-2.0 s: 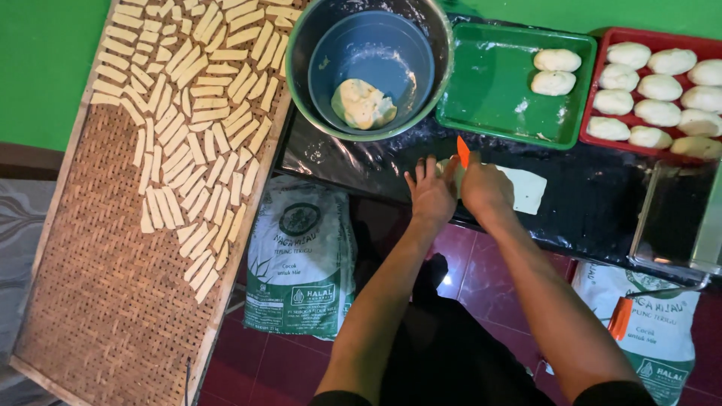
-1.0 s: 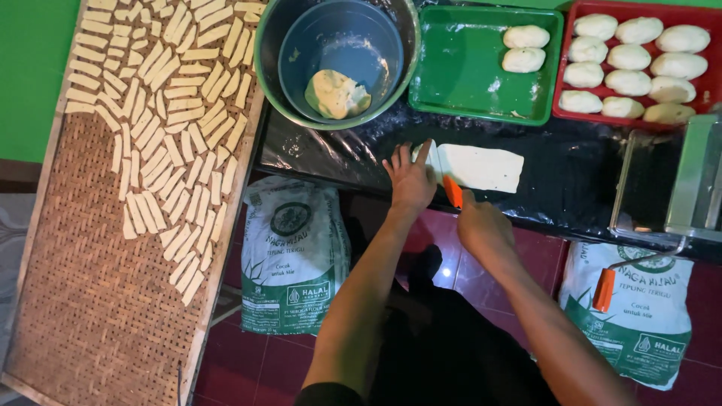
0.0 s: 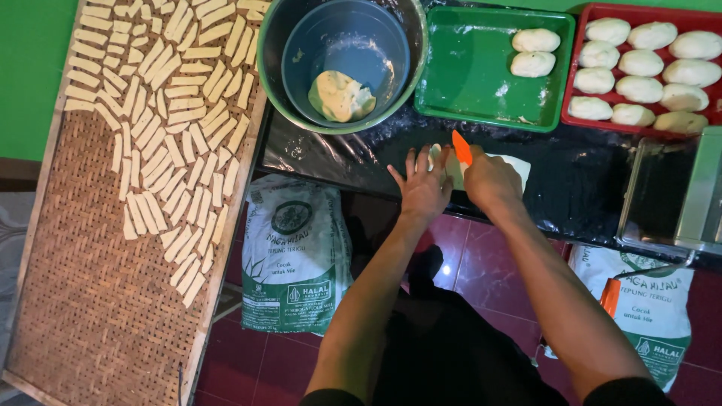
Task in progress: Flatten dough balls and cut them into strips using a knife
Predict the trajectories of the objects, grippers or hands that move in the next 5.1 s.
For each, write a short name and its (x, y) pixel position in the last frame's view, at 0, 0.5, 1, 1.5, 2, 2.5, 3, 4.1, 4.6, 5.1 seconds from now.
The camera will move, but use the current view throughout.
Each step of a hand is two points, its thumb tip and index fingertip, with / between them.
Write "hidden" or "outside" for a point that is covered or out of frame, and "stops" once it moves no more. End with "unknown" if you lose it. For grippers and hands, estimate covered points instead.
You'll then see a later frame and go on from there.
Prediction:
orange knife: (463, 150) (460, 149) (458, 150) (465, 177) (472, 202) (483, 162) (474, 150) (476, 175) (483, 204) (489, 163)
left hand: (448, 184)/(444, 154) (447, 185)/(446, 154) (448, 183)/(447, 155) (450, 183)/(450, 153) (447, 187)/(449, 153) (461, 187)/(458, 153) stops
right hand: (475, 170)/(475, 154) (473, 168)/(473, 153) (471, 174)/(469, 159) (478, 201)/(480, 182) (489, 224)/(485, 210) (500, 183)/(495, 165) (490, 170)/(486, 154) (494, 197)/(490, 183) (502, 228)/(494, 213) (504, 185)/(502, 165)

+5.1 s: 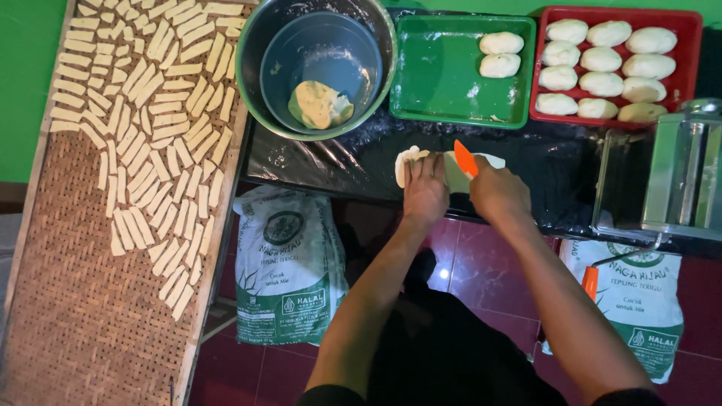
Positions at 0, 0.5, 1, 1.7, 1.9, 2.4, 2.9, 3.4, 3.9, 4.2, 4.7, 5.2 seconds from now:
orange knife: (466, 160) (459, 153) (459, 162) (470, 197) (473, 204) (482, 170) (468, 154) (470, 160) (482, 187) (487, 198) (485, 156) (477, 148)
left hand: (443, 187)/(440, 155) (448, 185)/(445, 154) (449, 186)/(445, 157) (455, 193)/(446, 157) (454, 193)/(445, 157) (452, 195)/(450, 160) (457, 196)/(450, 160) (460, 195)/(453, 160) (462, 190)/(452, 156) (460, 190)/(452, 155) (455, 187)/(458, 157) (464, 192)/(462, 159)
right hand: (480, 179)/(479, 162) (476, 171)/(470, 155) (477, 180)/(471, 166) (486, 220)/(481, 203) (493, 229)/(486, 211) (498, 195)/(493, 175) (486, 181)/(478, 159) (489, 182)/(482, 168) (503, 212)/(489, 199) (508, 224)/(494, 212) (503, 178)/(491, 172) (492, 174)/(483, 153)

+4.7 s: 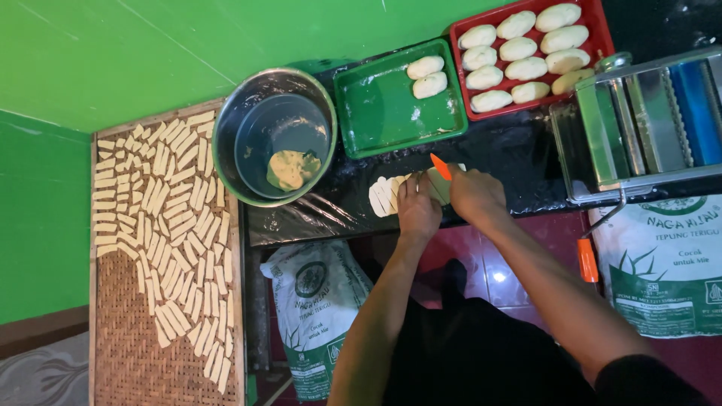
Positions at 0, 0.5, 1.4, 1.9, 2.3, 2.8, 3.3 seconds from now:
orange knife: (441, 168) (435, 163) (456, 187) (474, 197) (449, 167) (448, 168) (473, 195)
left hand: (434, 202)/(426, 174) (443, 204)/(431, 175) (445, 201)/(430, 173) (446, 198)/(429, 174) (443, 200)/(429, 169) (449, 198)/(441, 174) (461, 198)/(441, 169)
right hand: (463, 182)/(454, 179) (455, 181)/(444, 165) (481, 214)/(469, 199) (493, 217)/(490, 213) (470, 185)/(465, 185) (470, 185)/(465, 184) (497, 214)/(487, 218)

